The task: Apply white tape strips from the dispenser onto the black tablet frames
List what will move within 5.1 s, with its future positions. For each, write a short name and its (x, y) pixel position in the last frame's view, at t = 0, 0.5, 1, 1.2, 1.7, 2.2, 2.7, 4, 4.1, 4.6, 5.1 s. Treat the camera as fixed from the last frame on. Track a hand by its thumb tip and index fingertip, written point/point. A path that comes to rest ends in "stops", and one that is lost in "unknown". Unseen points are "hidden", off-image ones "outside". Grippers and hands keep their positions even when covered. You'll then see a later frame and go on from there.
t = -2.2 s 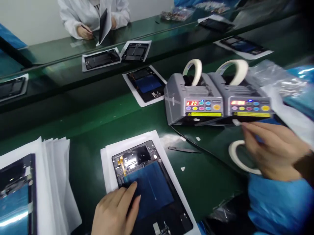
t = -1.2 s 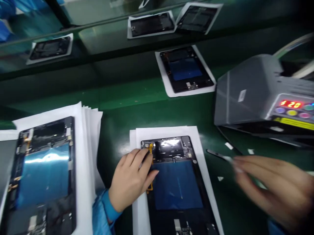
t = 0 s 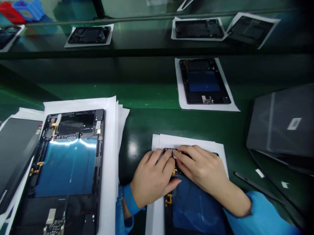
white tape strip: (173, 154) (181, 149) (184, 150) stops
white tape strip: outside outside outside outside (272, 183) (245, 176) (240, 177) (232, 165) (230, 165) (229, 165) (227, 168)
left hand: (181, 178)/(175, 158) (177, 167)/(180, 152) (178, 165)/(182, 154) (178, 164)/(183, 154) (210, 181)/(207, 171) (222, 173)/(219, 172) (226, 171)/(221, 169) (223, 181)/(220, 170) (223, 181)/(220, 171) (224, 179)/(220, 171) (222, 184)/(219, 172)
right hand: (179, 156)/(176, 153) (238, 178)/(233, 169) outside outside (269, 185)/(267, 183) (242, 179)/(232, 169) (237, 178)/(227, 167) (230, 169)/(229, 165) (229, 170)/(229, 166) (231, 169)/(226, 167) (233, 194)/(226, 169)

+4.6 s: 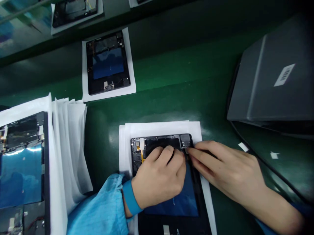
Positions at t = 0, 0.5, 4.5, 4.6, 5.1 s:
black tablet frame on white sheet: (108, 63) (108, 63) (163, 193) (167, 194) (167, 194)
left hand: (184, 166)/(184, 157) (182, 171)/(183, 158) (125, 222)/(122, 234) (122, 218)/(120, 220) (141, 193)/(141, 198)
right hand: (194, 153)/(190, 151) (195, 178)/(190, 153) outside outside outside

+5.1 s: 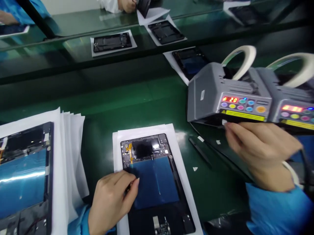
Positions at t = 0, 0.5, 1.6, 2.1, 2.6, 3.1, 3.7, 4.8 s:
white tape strip: (224, 122) (152, 147) (175, 156) (172, 158) (170, 162) (170, 162) (168, 166) (166, 147)
left hand: (135, 180)/(136, 184) (136, 165)/(136, 159) (169, 155)/(169, 152) (166, 156)/(168, 154) (164, 150)/(165, 154) (164, 153)/(163, 156) (164, 156)/(163, 157) (161, 161)/(163, 154)
right hand: (228, 134)/(229, 134) (158, 149)/(155, 148) (177, 153)/(170, 145) (175, 156)/(166, 146) (173, 162)/(167, 150) (173, 160)/(167, 150) (171, 164)/(166, 150) (170, 148)/(167, 144)

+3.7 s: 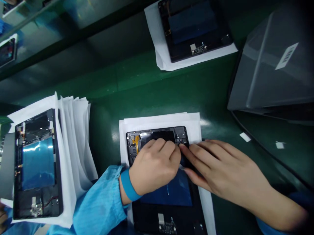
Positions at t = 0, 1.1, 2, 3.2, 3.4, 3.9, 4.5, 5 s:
white tape strip: (181, 168) (183, 142) (181, 144) (179, 145) (179, 145) hidden hidden hidden
white tape strip: hidden hidden hidden hidden (193, 164) (135, 140) stops
left hand: (177, 154)/(175, 153) (172, 161)/(177, 150) (173, 161)/(176, 150) (152, 167)/(152, 152) (138, 159)/(133, 143) (134, 158)/(135, 144) (135, 158)/(134, 146) (136, 157)/(134, 143)
right hand: (186, 165)/(182, 147) (188, 143)/(183, 139) (187, 148)/(181, 146) unknown

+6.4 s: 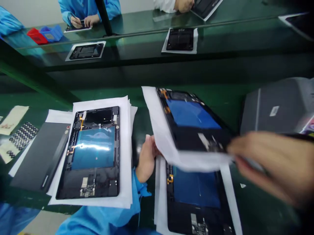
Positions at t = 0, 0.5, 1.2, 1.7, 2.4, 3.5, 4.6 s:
black tablet frame on white sheet: (163, 113) (196, 184) (206, 180) stops
white tape strip: outside outside outside (311, 140) (231, 155) (230, 157) (227, 161)
left hand: (149, 136)/(169, 137) (179, 161)/(168, 141) (171, 160)/(171, 140) (241, 183)/(244, 174) (223, 156)/(216, 156) (220, 152)/(217, 151) (223, 155)/(219, 152)

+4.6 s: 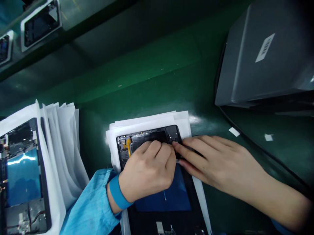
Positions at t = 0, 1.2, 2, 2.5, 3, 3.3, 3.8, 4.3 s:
white tape strip: (178, 161) (181, 157) (173, 143) stops
left hand: (171, 156)/(172, 148) (164, 167)/(170, 150) (165, 166)/(170, 151) (165, 167)/(170, 150) (164, 161)/(171, 145) (166, 161)/(171, 144) (166, 161)/(170, 145) (131, 167)/(126, 149)
right hand: (181, 158)/(175, 145) (184, 155)/(180, 147) (180, 147)/(178, 141) (181, 149)/(177, 147) (194, 179)/(193, 152) unknown

